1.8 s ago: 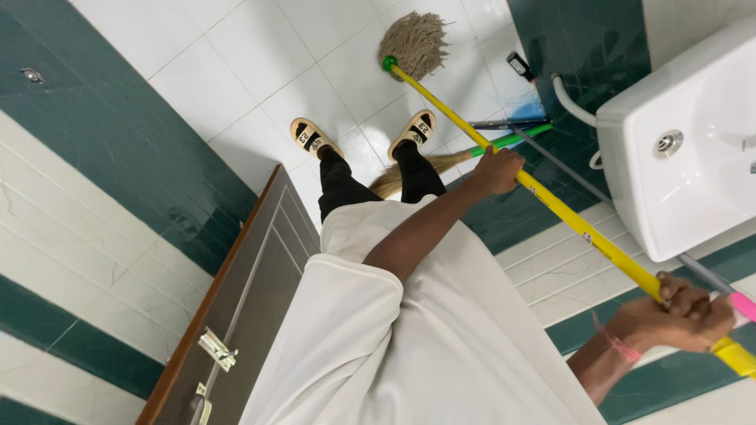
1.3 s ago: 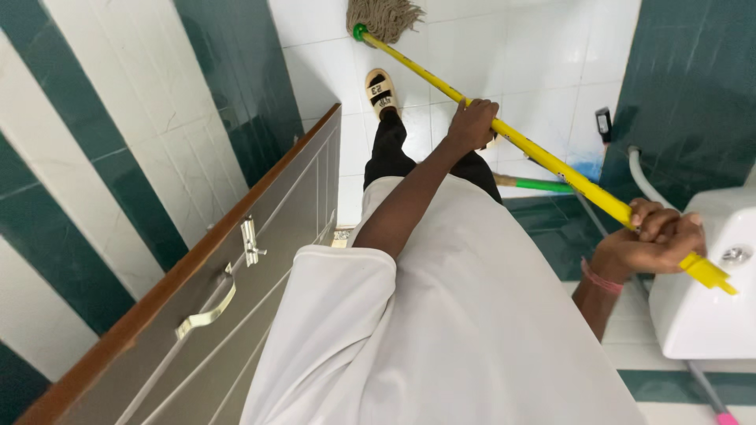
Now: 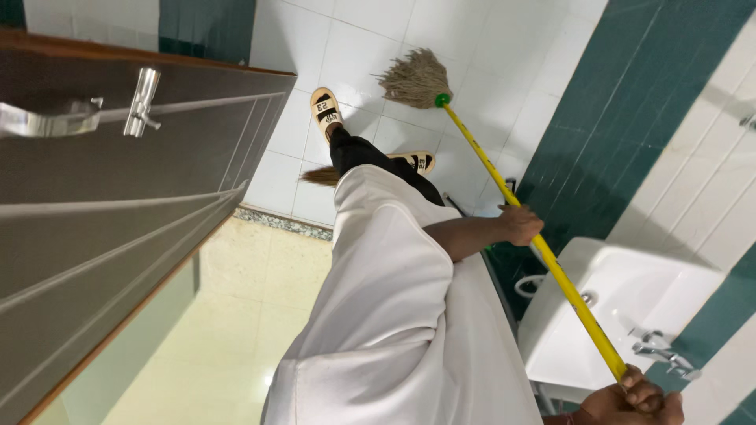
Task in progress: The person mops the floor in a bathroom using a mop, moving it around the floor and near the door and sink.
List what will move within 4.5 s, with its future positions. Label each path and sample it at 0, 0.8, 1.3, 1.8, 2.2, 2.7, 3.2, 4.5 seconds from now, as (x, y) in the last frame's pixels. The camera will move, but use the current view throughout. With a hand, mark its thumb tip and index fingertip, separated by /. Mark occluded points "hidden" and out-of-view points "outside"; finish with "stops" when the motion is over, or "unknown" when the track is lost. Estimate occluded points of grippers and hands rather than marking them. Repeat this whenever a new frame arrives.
string mop with yellow handle: (506, 191) (431, 152) (341, 104) (447, 139) (529, 196) (473, 180) (417, 131) (499, 204)
left hand: (528, 242)/(532, 232) (462, 196)/(464, 190) (371, 118)/(370, 109) (482, 157)/(483, 151) (560, 245)/(563, 238) (506, 218)/(511, 210) (464, 146)/(464, 140) (497, 250)/(504, 245)
right hand: (675, 399)/(652, 411) (631, 337)/(602, 338) (502, 133)/(490, 164) (655, 251)/(640, 271) outside/(714, 417) (739, 353)/(708, 363) (676, 172)/(652, 195) (596, 419)/outside

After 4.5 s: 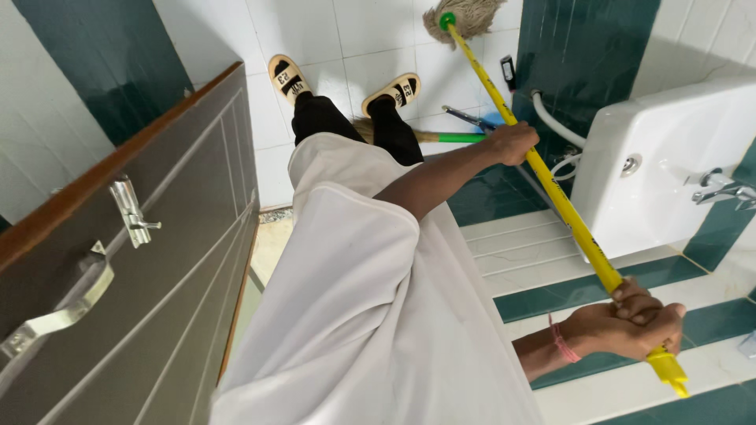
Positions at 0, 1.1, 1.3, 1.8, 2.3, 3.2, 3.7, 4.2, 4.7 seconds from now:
string mop with yellow handle: (508, 117) (469, 76) (514, 68) (576, 127) (497, 101) (333, 85) (377, 64) (523, 83) (535, 129)
left hand: (520, 157)/(526, 149) (450, 81)/(446, 79) (483, 83)/(480, 79) (522, 156)/(531, 144) (495, 132)/(500, 115) (385, 86)/(368, 30) (402, 53)/(403, 35) (494, 123)/(500, 116) (518, 166)/(529, 156)
right hand: (682, 311)/(647, 328) (598, 234)/(584, 251) (585, 252)/(573, 266) (629, 305)/(593, 316) (667, 287)/(648, 275) (529, 133)/(516, 155) (540, 164)/(533, 191) (579, 262)/(562, 275) (642, 316)/(609, 318)

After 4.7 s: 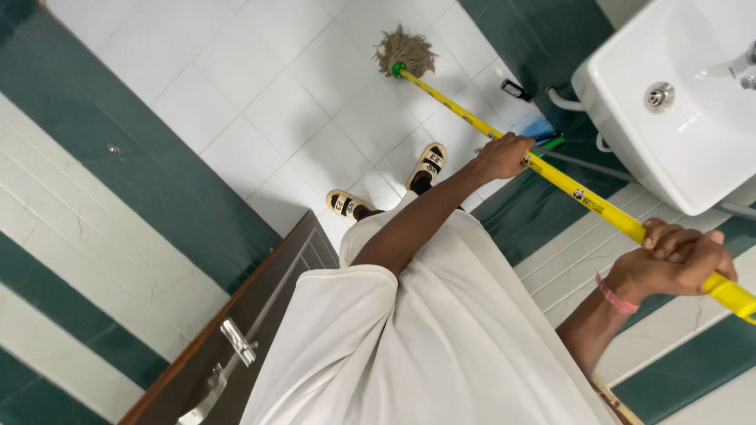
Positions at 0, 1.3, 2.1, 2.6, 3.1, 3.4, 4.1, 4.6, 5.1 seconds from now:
string mop with yellow handle: (496, 136) (390, 142) (487, 118) (315, 171) (294, 156) (352, 93) (512, 104) (509, 166) (390, 173)
left hand: (523, 167)/(529, 153) (439, 138)/(422, 118) (521, 139)/(517, 124) (356, 168)/(340, 156) (322, 137)/(322, 139) (380, 84)/(378, 82) (533, 147)/(521, 142) (531, 196)/(537, 185) (429, 169)/(422, 165)
right hand: (709, 241)/(679, 261) (566, 138)/(566, 170) (725, 134)/(704, 162) (430, 111)/(427, 133) (348, 140)/(372, 150) (436, 128)/(452, 134) (545, 214)/(556, 224) (688, 258)/(662, 270) (549, 118)/(545, 137)

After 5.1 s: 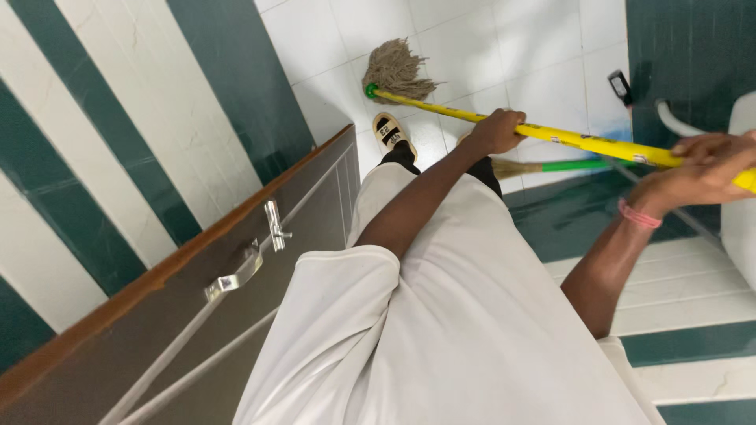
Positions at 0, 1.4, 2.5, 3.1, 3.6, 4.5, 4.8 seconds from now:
string mop with yellow handle: (490, 122) (540, 80) (487, 113) (449, 99) (520, 46) (532, 92) (436, 94)
left hand: (527, 135)/(521, 128) (600, 93)/(589, 62) (515, 132)/(511, 114) (478, 106)/(476, 86) (549, 70)/(562, 49) (569, 119)/(569, 106) (474, 106)/(468, 93)
right hand: (728, 136)/(706, 155) outside (747, 145)/(718, 166) (646, 82)/(643, 122) (750, 128)/(718, 155) outside (648, 100)/(628, 135)

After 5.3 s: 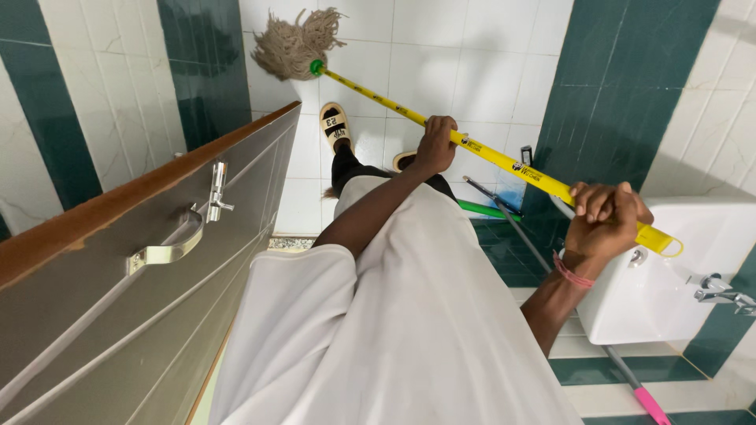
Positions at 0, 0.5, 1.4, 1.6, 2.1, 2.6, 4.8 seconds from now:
string mop with yellow handle: (435, 126) (496, 69) (539, 208) (528, 210) (516, 166) (453, 149) (409, 134)
left hand: (457, 144)/(454, 132) (509, 79)/(505, 75) (525, 254)/(529, 240) (517, 253)/(521, 244) (521, 202)/(521, 194) (464, 182)/(461, 172) unknown
right hand: (625, 188)/(606, 219) (603, 189)/(585, 206) (654, 363)/(612, 366) (644, 379)/(611, 377) (690, 309)/(664, 315) (623, 288)/(597, 293) (546, 78)/(542, 99)

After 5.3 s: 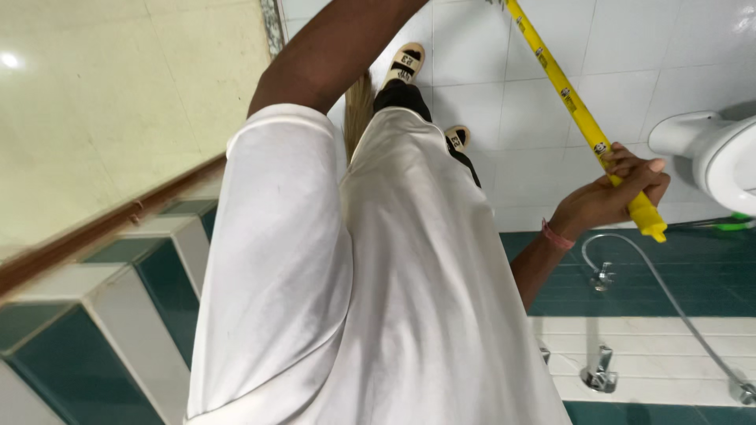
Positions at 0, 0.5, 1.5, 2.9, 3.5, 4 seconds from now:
string mop with yellow handle: (553, 71) (598, 116) (561, 127) (519, 146) (438, 129) (362, 110)
dark brown door with metal handle: hidden (487, 284) (313, 229) outside stops
left hand: (438, 22)/outside (393, 113)/(391, 104) (280, 188)/(251, 170) (437, 141)/(419, 118) (494, 130)/(489, 129) (413, 117)/(415, 112)
right hand: (659, 166)/(629, 181) (704, 161)/(676, 173) (668, 170)/(644, 183) (635, 140)/(613, 173) (552, 223)/(522, 241) (482, 160)/(470, 185)

